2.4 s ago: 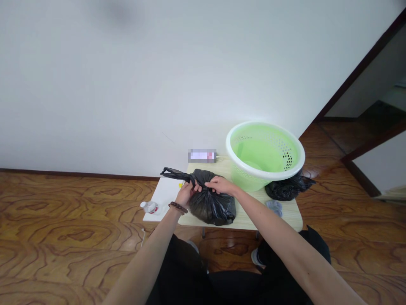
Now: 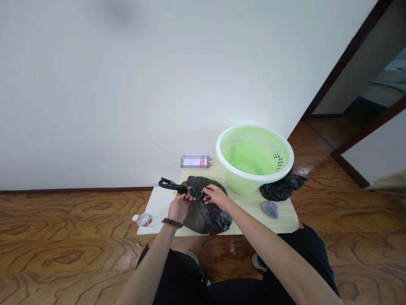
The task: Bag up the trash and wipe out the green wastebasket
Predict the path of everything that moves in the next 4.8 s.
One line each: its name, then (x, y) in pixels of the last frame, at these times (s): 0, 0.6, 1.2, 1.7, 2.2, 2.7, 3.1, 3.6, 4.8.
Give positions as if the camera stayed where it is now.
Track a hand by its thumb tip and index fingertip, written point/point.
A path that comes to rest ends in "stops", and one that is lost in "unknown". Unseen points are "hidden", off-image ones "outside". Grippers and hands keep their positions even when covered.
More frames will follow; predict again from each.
filled black trash bag: (207, 209) (205, 213) (205, 213) (202, 214) (201, 213) (199, 213) (200, 211) (203, 209) (202, 205)
left hand: (186, 194)/(190, 189) (190, 204)/(190, 196) (193, 192)/(195, 195) (198, 201)/(198, 201) (196, 194)/(193, 204) (193, 193)/(194, 199) (194, 201)/(196, 199) (192, 200)/(198, 198) (193, 192)/(192, 192)
right hand: (204, 189)/(204, 192) (205, 192)/(206, 193) (205, 191)/(206, 195) (198, 193)/(197, 192) (200, 198)/(198, 187) (196, 198)/(197, 200) (199, 212)/(202, 215) (202, 201)/(201, 194) (199, 194)/(193, 191)

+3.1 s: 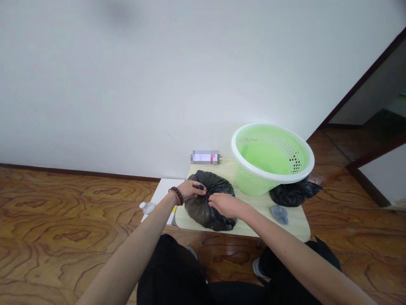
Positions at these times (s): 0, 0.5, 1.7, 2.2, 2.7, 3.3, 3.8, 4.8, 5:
left hand: (205, 193)/(207, 191) (203, 192)/(208, 190) (204, 185)/(203, 184) (200, 187)/(201, 185) (201, 187)/(200, 192) (204, 189)/(204, 193) (202, 188)/(197, 195) (210, 198)/(213, 183) (208, 199)/(210, 186)
right hand: (210, 204)/(212, 208) (212, 195)/(211, 188) (209, 187)/(204, 184) (214, 184)/(212, 185) (213, 184)/(211, 184) (214, 179)/(213, 183) (213, 177)/(214, 182) (217, 208)/(226, 192) (216, 217)/(223, 198)

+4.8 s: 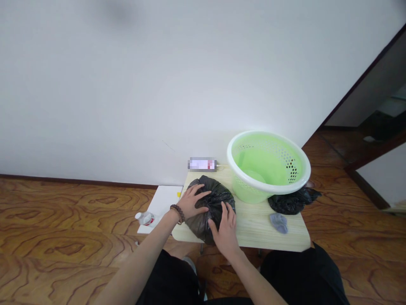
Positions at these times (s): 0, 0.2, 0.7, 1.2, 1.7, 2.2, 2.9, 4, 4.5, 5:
filled black trash bag: (210, 208) (210, 212) (197, 209) (198, 206) (198, 203) (206, 212) stops
small gray cloth: (278, 222) (278, 222) (278, 222) (278, 222) (278, 222) (278, 222) (276, 216) (276, 213) (274, 217) (261, 218)
left hand: (207, 210)/(210, 193) (205, 210)/(207, 196) (200, 210)/(193, 199) (201, 207)/(196, 192) (202, 203)/(197, 189) (219, 196)/(222, 194) (246, 165)/(231, 159) (235, 174)/(236, 172) (248, 195)/(247, 197) (268, 219)/(264, 220)
right hand: (214, 220)/(223, 203) (213, 229)/(220, 209) (214, 215)/(211, 197) (208, 210)/(213, 193) (209, 206)/(215, 191) (239, 207)/(238, 198) (279, 226)/(276, 221) (293, 222)/(283, 216) (289, 231)/(281, 219) (288, 226)/(285, 221)

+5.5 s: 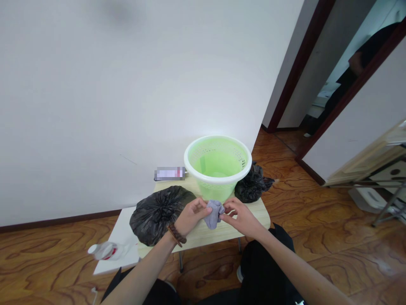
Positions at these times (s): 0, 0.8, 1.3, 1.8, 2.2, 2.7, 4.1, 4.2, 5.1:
small gray cloth: (214, 213) (217, 208) (221, 215) (219, 212) (218, 208) (213, 212) (214, 206) (212, 207) (216, 204)
left hand: (210, 211)/(206, 211) (210, 205)/(211, 197) (216, 216)/(218, 208) (213, 213)/(214, 211) (211, 209)/(208, 209) (212, 208)/(212, 204) (207, 206)/(202, 208) stops
right hand: (224, 217)/(224, 214) (229, 207)/(228, 209) (231, 205)/(229, 206) (230, 203)/(229, 205) (228, 201)/(229, 204) (224, 210)/(222, 207) (226, 198)/(221, 199) (225, 199)/(221, 201) (237, 191)/(232, 194)

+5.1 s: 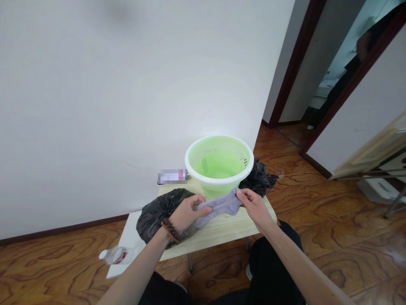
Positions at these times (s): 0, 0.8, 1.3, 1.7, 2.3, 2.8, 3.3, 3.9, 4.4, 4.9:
green plastic wastebasket: (219, 166) (219, 166) (219, 166) (219, 166) (219, 170) (220, 193) (221, 187) stops
small gray cloth: (219, 206) (220, 219) (218, 215) (235, 200) (231, 193) (236, 213) (229, 214) (229, 210) (227, 209) (224, 211)
left hand: (210, 210)/(205, 208) (216, 219)/(221, 216) (215, 219)/(219, 209) (205, 196)/(207, 198) (196, 183)/(191, 180) (214, 226)/(209, 216) (214, 216)/(210, 210) (211, 149)/(212, 141) (201, 156)/(201, 149) (202, 158)/(205, 149)
right hand: (241, 192)/(236, 195) (222, 221)/(220, 216) (229, 214)/(226, 202) (239, 200)/(238, 196) (237, 197)/(234, 194) (242, 218)/(237, 212) (237, 224)/(227, 215) (236, 214)/(227, 208) (234, 215)/(225, 207) (222, 223)/(219, 212)

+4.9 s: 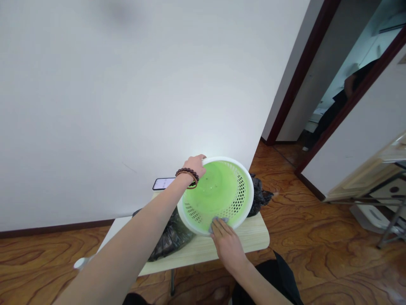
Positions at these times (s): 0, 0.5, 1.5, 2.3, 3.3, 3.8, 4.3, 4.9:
green plastic wastebasket: (215, 197) (215, 196) (216, 196) (216, 195) (220, 195) (221, 195) (220, 195) (224, 178)
small gray cloth: (218, 224) (216, 226) (218, 225) (219, 222) (225, 223) (226, 229) (226, 225) (233, 196)
left hand: (202, 168)/(205, 160) (199, 170)/(202, 166) (199, 170)/(200, 166) (199, 171)/(200, 166) (201, 172)/(202, 166) (200, 173)/(202, 168) (201, 173)/(202, 167) (201, 167)/(196, 153)
right hand: (214, 236)/(212, 224) (222, 232)/(217, 226) (224, 224)/(223, 229) (220, 228)/(218, 223) (231, 229)/(223, 220) (228, 241)/(221, 226) (232, 226)/(232, 230) (237, 192)/(241, 200)

